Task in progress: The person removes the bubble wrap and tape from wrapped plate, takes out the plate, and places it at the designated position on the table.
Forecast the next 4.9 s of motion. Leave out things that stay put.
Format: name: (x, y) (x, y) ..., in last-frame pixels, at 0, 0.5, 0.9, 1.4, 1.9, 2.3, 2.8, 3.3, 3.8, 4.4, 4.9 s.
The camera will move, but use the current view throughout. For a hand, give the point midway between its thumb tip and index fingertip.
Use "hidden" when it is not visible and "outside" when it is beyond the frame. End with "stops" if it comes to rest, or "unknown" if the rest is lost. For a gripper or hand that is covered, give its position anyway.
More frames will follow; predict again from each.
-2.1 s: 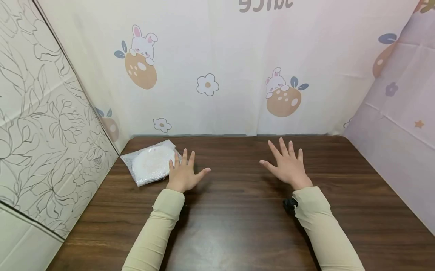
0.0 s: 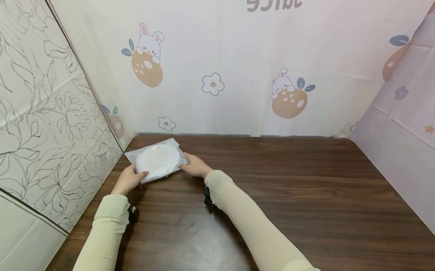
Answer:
white plate with orange sunburst pattern: (158, 161) (161, 162) (170, 163) (187, 164) (203, 166) (218, 167) (229, 169) (232, 169) stops
clear bubble wrap sheet: (157, 161) (160, 162) (170, 163) (187, 164) (204, 166) (218, 167) (229, 169) (232, 169) stops
left hand: (148, 170) (150, 170) (159, 170) (175, 171) (191, 170) (205, 170) (216, 171) (220, 171) stops
right hand: (187, 159) (191, 158) (202, 158) (219, 162) (235, 166) (250, 170) (261, 173) (263, 174) (261, 166) (244, 186) (244, 193)

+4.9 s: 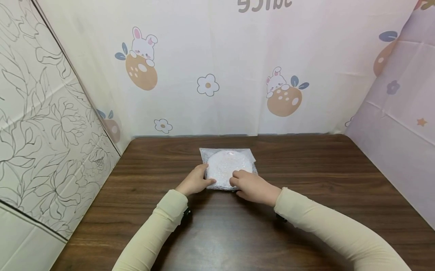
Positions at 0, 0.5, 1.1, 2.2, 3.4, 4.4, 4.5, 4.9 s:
right hand: (242, 192) (242, 189) (239, 187) (240, 189) (242, 177) (243, 147) (243, 147) (244, 140)

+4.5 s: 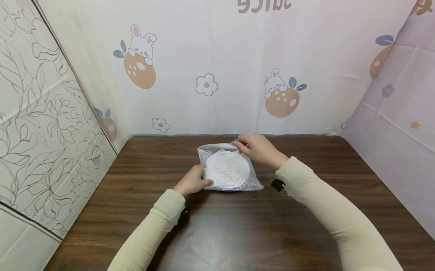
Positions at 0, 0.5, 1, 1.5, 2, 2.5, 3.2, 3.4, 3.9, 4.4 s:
right hand: (241, 147) (242, 140) (246, 130) (243, 138) (244, 143) (242, 146) (245, 144) (246, 153) (247, 162) (247, 164)

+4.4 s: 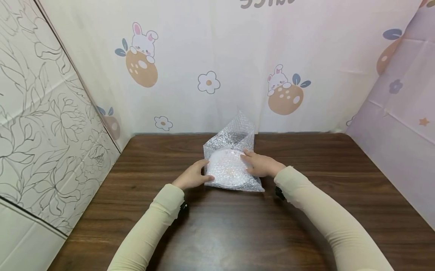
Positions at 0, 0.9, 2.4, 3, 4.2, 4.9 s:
clear bubble wrap sheet: (231, 162) (231, 162) (232, 165) (232, 173) stops
left hand: (218, 169) (218, 160) (217, 168) (225, 180) (229, 185) (229, 185)

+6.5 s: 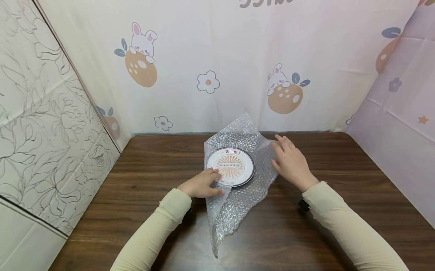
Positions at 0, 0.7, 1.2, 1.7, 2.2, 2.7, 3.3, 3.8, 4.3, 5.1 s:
left hand: (229, 185) (229, 185) (229, 185) (229, 185) (229, 185) (232, 181) (246, 174) (245, 185) (241, 178) (223, 158)
right hand: (280, 152) (277, 161) (276, 164) (275, 163) (267, 166) stops

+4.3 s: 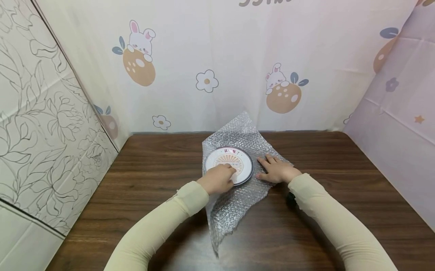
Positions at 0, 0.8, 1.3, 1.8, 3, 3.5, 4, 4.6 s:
left hand: (240, 177) (221, 157) (202, 157) (191, 164) (198, 175) (207, 175) stops

